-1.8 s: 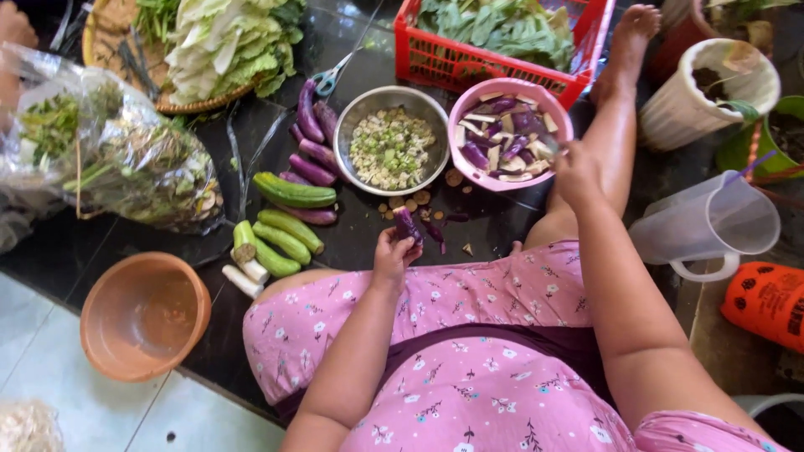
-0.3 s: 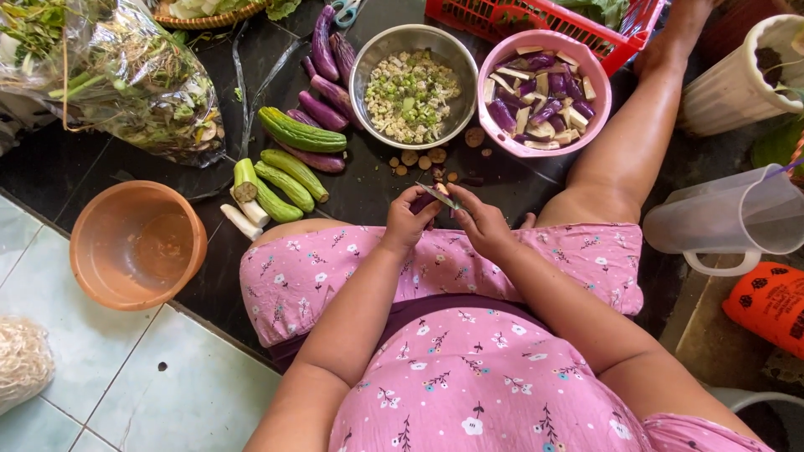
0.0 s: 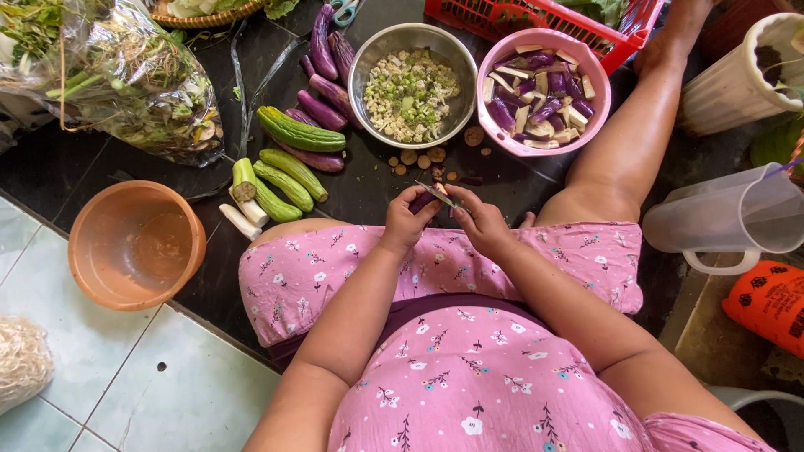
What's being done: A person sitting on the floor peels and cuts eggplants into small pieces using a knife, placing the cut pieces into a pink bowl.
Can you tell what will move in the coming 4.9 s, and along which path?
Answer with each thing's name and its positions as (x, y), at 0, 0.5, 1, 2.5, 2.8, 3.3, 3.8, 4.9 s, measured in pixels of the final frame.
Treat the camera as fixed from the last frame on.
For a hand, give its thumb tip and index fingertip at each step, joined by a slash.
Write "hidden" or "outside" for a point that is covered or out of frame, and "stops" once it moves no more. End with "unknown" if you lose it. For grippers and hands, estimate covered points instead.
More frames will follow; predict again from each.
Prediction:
purple eggplant piece: (423, 201) (425, 202) (429, 204) (427, 217) (428, 216) (427, 218) (424, 219) (422, 194)
left hand: (443, 202)/(435, 190) (441, 208)/(435, 195) (439, 210)/(434, 198) (435, 205)/(435, 204) (435, 204)/(434, 203) (432, 204)/(435, 205) (418, 201)/(433, 209) (436, 203)/(428, 179)

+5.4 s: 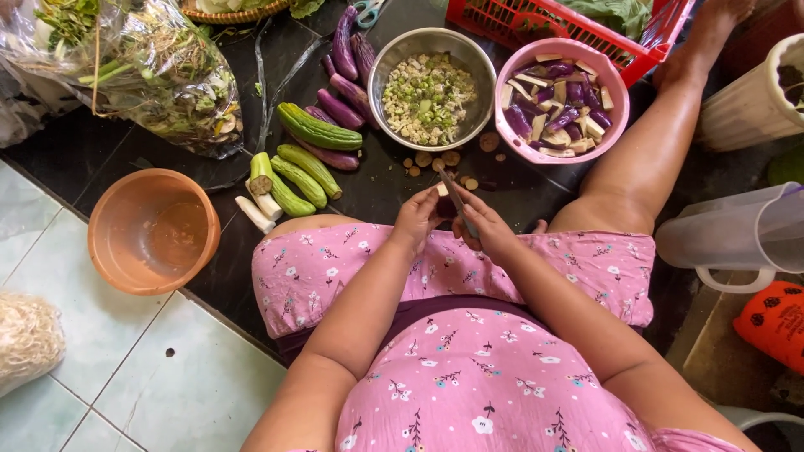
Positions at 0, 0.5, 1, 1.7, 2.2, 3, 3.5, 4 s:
left hand: (437, 189)/(441, 184) (452, 204)/(425, 175) (455, 209)/(429, 173) (452, 210)/(424, 171) (451, 210)/(426, 170) (455, 211)/(433, 176) (459, 214)/(439, 183) (460, 217)/(440, 186)

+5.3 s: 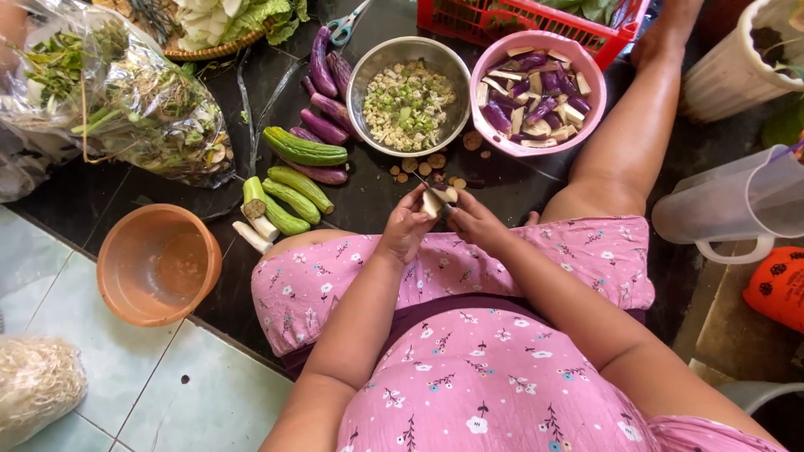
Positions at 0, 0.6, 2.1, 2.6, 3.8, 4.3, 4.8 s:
small knife with teal handle: (437, 196) (450, 179) (467, 178) (455, 182) (436, 185) (439, 199) (435, 199)
purple eggplant piece: (431, 203) (428, 209) (426, 230) (432, 238) (414, 222) (410, 224) (412, 217)
pale-fleshed eggplant half: hidden hidden (452, 212) (447, 221) (416, 195) stops
left hand: (429, 212)/(425, 183) (436, 214)/(430, 214) (428, 209)/(428, 202) (449, 221)/(443, 203) (414, 202)/(403, 189) (409, 198)/(398, 184) (406, 189)/(400, 182)
right hand: (452, 210)/(441, 185) (480, 193)/(481, 158) (467, 206)/(460, 171) (459, 212)/(455, 170) (442, 202)/(437, 180) (450, 206)/(434, 193) (447, 207)/(432, 188)

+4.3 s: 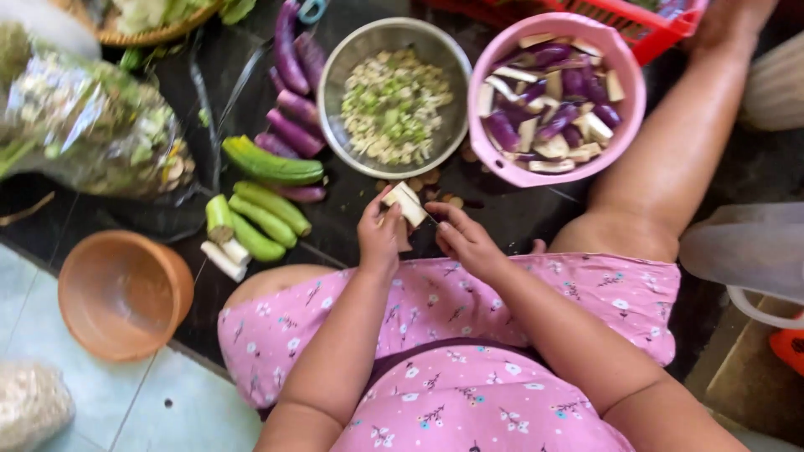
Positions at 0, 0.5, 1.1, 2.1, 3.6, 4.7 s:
purple eggplant piece: (401, 235) (404, 225) (405, 229) (413, 237) (425, 227) (403, 197)
pale-fleshed eggplant half: (406, 202) (407, 194) (409, 197) (425, 208) (538, 143) (538, 143)
left hand: (400, 206)/(389, 188) (398, 194)/(391, 184) (403, 199)/(400, 190) (420, 207)/(418, 197) (433, 212)/(425, 201) (396, 194)/(386, 186)
right hand: (444, 226)/(427, 209) (440, 225)/(425, 202) (438, 226)/(426, 206) (439, 223)/(432, 198) (436, 234)/(443, 179) (440, 228)/(423, 205)

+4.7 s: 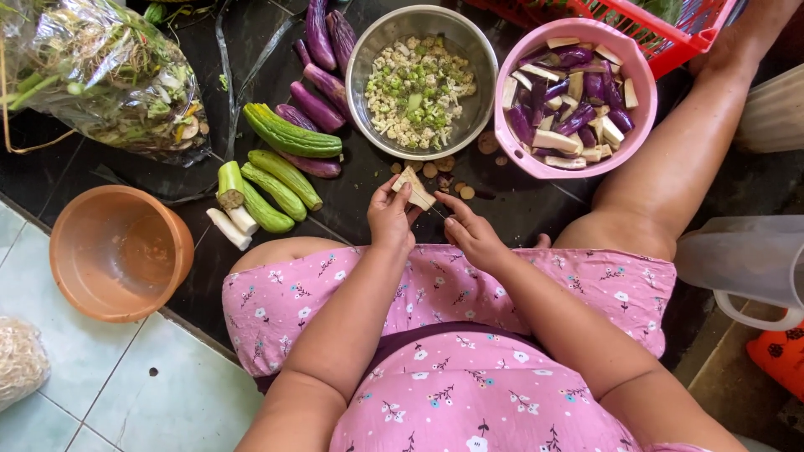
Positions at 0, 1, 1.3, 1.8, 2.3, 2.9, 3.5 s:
purple eggplant piece: (413, 188) (420, 193) (419, 194) (421, 194) (426, 198) (431, 196) (437, 201)
left hand: (407, 184)/(396, 176) (412, 187)/(408, 186) (410, 186)/(405, 185) (413, 189)/(410, 187) (418, 192)/(416, 190) (427, 199)/(427, 182) (433, 201)/(430, 188)
right hand: (451, 221)/(435, 196) (444, 220)/(437, 199) (451, 223)/(435, 198) (447, 223)/(436, 196) (444, 220)/(436, 190) (448, 217)/(440, 185) (449, 217)/(441, 181)

